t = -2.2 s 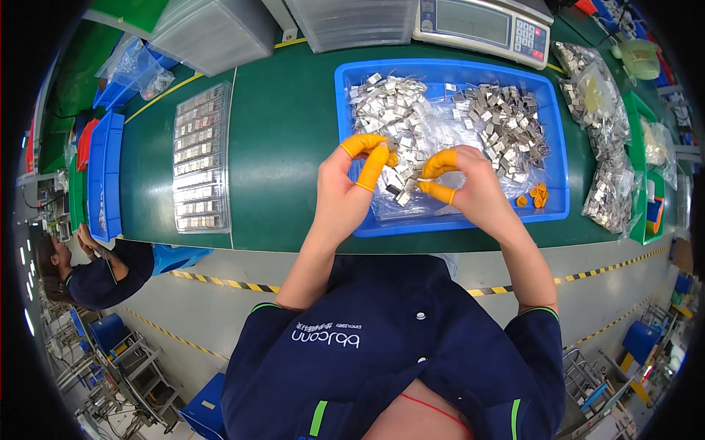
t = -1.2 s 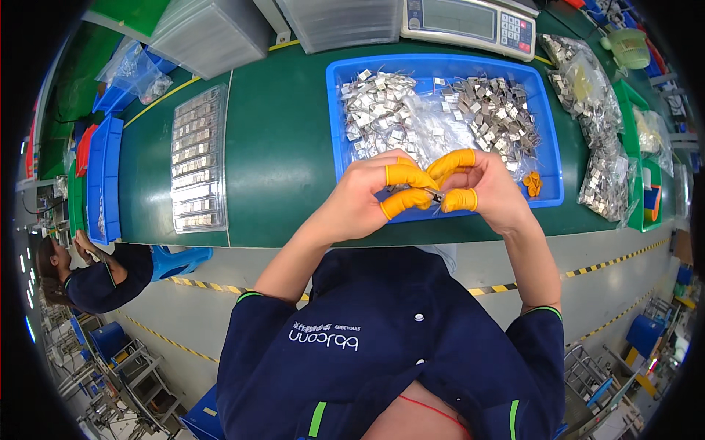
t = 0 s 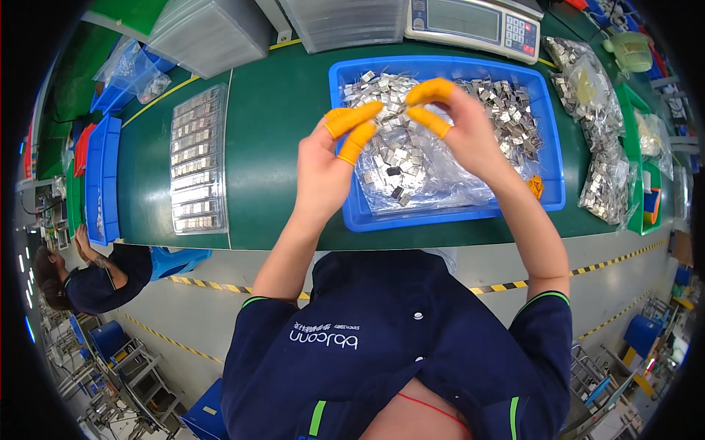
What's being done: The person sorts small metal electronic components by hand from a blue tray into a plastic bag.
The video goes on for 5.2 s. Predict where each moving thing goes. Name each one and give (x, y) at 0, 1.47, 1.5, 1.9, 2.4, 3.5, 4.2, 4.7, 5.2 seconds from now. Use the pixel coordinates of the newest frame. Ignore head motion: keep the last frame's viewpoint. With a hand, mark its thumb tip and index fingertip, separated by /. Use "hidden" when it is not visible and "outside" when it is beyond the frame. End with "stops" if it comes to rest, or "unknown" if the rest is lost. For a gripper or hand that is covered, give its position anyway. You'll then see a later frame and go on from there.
small silver metal shell: (404, 109) (449, 162) (451, 161) hidden hidden hidden hidden hidden hidden
small black component with leads: hidden hidden hidden hidden hidden hidden (393, 149) (409, 138) (414, 144)
small silver metal shell: hidden hidden hidden hidden hidden (404, 120) (406, 154) (416, 130) (422, 136)
left hand: (383, 135)/(385, 115) (431, 157)/(437, 145) (436, 157)/(441, 148) (372, 133)/(373, 122) (360, 171)/(352, 163) (392, 129)/(389, 114) (395, 157)/(398, 131) (403, 154)/(400, 129) (404, 153)/(399, 130)
right hand: (409, 121)/(410, 106) (447, 162)/(444, 135) (449, 162)/(444, 136) (476, 95)/(481, 75) (387, 164)/(386, 150) (413, 147)/(409, 127) (421, 161)/(410, 140) (430, 140)/(423, 120) (435, 145)/(434, 129)

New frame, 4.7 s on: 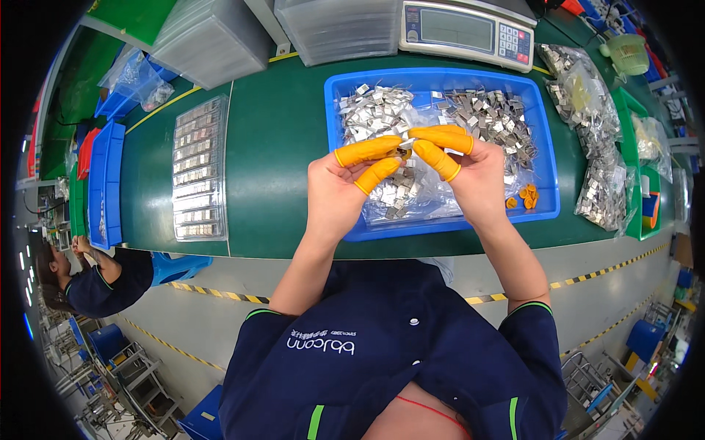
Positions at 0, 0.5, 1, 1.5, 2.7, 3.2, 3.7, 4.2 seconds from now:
small black component with leads: (401, 150) (406, 156) (398, 153) (411, 163) hidden hidden hidden hidden
small silver metal shell: (408, 142) (413, 147) (410, 154) (425, 165) (455, 123) hidden hidden hidden
left hand: (395, 166)/(392, 141) (396, 164)/(392, 142) (389, 165)/(386, 142) (402, 170)/(401, 150) (412, 152)/(412, 137) (384, 176)/(375, 165) (384, 171)/(384, 162) (397, 162)/(393, 144)
right hand: (421, 151)/(415, 132) (426, 157)/(425, 141) (429, 168)/(429, 151) (442, 176)/(445, 161) (465, 137)/(463, 119) (399, 166)/(397, 152) (412, 146)/(408, 135) (426, 148)/(421, 134)

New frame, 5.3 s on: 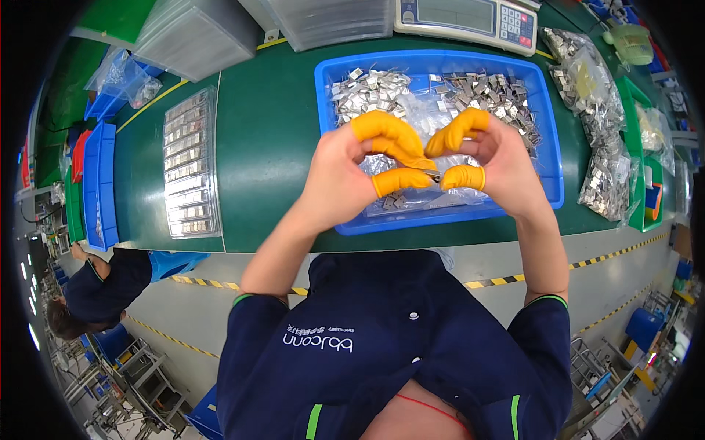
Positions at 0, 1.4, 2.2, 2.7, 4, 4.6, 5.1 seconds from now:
small black component with leads: hidden (397, 137) (417, 164) (435, 161) hidden hidden hidden
small silver metal shell: hidden (415, 139) (425, 167) (438, 164) hidden hidden hidden
small silver metal component: hidden hidden hidden hidden (432, 123) (421, 129) (410, 143)
left hand: (422, 182)/(410, 138) (390, 151)/(389, 130) (403, 173)/(406, 155) (424, 170)/(430, 156) (392, 148)/(394, 133) (391, 146)/(384, 125) (392, 156)/(393, 135)
right hand: (442, 172)/(444, 147) (435, 152)/(424, 129) (432, 181)/(440, 156) (437, 170)/(438, 144) (436, 134)/(430, 112) (432, 134)/(426, 112) (424, 152)/(423, 135)

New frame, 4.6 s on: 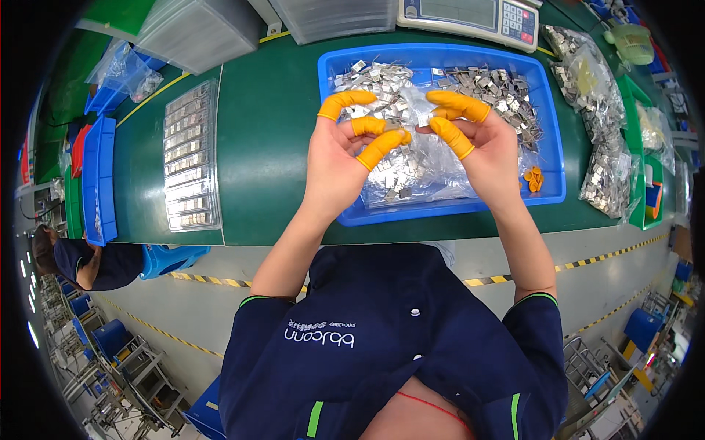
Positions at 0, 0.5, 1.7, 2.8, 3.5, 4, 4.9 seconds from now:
small silver metal component: (425, 119) (414, 133) hidden hidden hidden hidden hidden
small black component with leads: hidden hidden hidden hidden (409, 123) (424, 135) hidden
small silver metal shell: hidden hidden hidden hidden (421, 123) (436, 142) hidden
left hand: (395, 135)/(388, 115) (396, 146)/(397, 125) (381, 167)/(375, 165) (377, 107)/(375, 85) (396, 131)/(396, 108) (416, 148)/(413, 108) (360, 173)/(355, 162)
right hand: (436, 124)/(430, 103) (428, 142)/(427, 125) (412, 160)/(411, 154) (434, 109)/(422, 92) (430, 135)/(433, 117) (438, 157)/(442, 122) (392, 141)/(394, 129)

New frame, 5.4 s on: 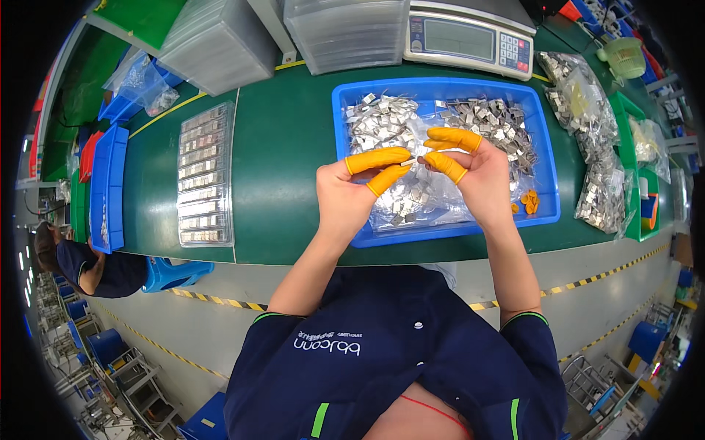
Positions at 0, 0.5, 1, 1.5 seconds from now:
small silver metal shell: (422, 152) (431, 153) (429, 157) (435, 157)
left hand: (402, 173)/(399, 152) (411, 175)/(407, 157) (416, 175)/(413, 155) (411, 165)/(405, 139)
right hand: (432, 156)/(430, 137) (432, 165)/(438, 147) (432, 167)/(443, 149) (444, 167)/(454, 149)

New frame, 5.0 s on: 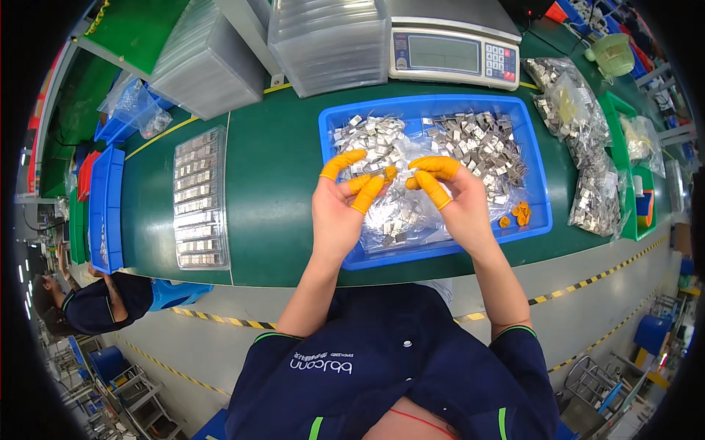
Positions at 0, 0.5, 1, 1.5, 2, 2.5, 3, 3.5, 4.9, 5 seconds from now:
small black component with leads: hidden (399, 182) (406, 192) (415, 200) (418, 208) (423, 256) hidden hidden hidden hidden
small silver metal shell: (409, 174) (410, 181) (415, 190) (424, 198) (427, 207) (429, 257) (439, 191) hidden hidden hidden
left hand: (379, 181)/(378, 164) (389, 188)/(394, 175) (393, 196)/(401, 182) (405, 205)/(408, 192) (408, 214)/(412, 201) (412, 259)/(415, 244) (412, 216)/(411, 201) (396, 229)/(390, 215) (390, 196)/(386, 189) (388, 188)/(389, 181)
right hand: (419, 180)/(415, 170) (420, 186)/(415, 175) (426, 196)/(422, 183) (436, 205)/(433, 193) (438, 216)/(438, 204) (436, 264)/(438, 248) (455, 196)/(454, 177) (413, 191)/(411, 189) (437, 188)/(439, 171) (432, 188)/(434, 171)

